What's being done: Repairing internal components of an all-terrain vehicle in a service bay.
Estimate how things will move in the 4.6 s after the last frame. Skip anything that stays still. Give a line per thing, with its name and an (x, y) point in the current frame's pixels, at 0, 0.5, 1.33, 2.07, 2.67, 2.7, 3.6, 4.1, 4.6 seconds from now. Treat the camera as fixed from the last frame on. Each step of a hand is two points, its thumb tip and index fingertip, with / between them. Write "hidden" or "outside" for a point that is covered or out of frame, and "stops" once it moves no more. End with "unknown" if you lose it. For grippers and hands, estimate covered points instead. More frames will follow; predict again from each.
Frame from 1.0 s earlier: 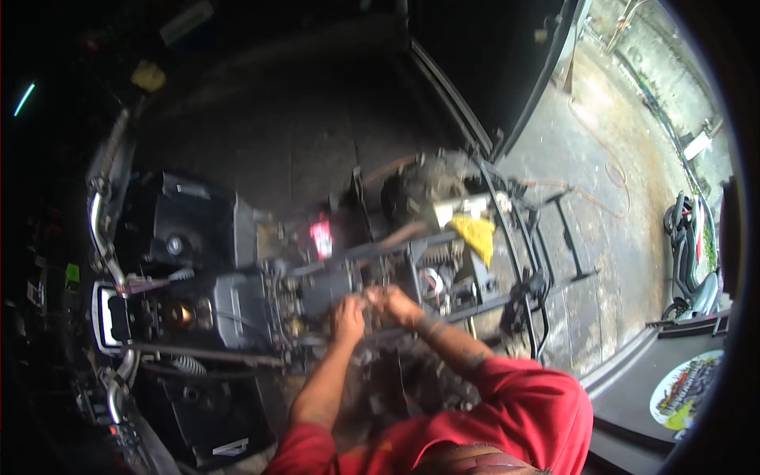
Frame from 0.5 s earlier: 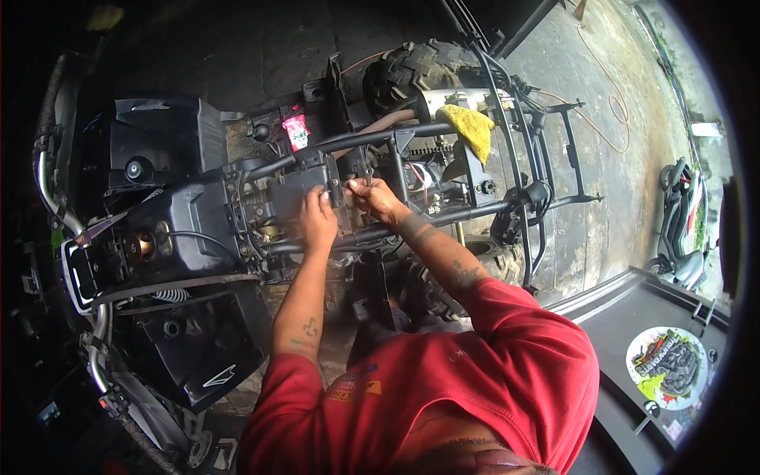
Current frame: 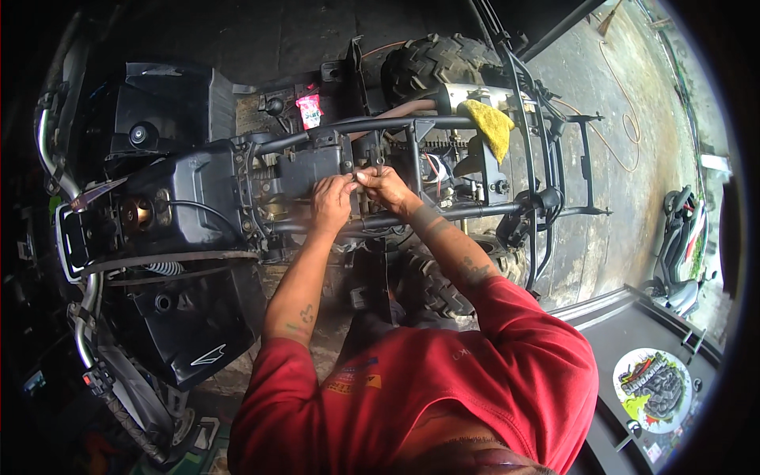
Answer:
right hand: (358, 171)/(354, 174) (358, 175)/(357, 182) (358, 175)/(360, 187) stops

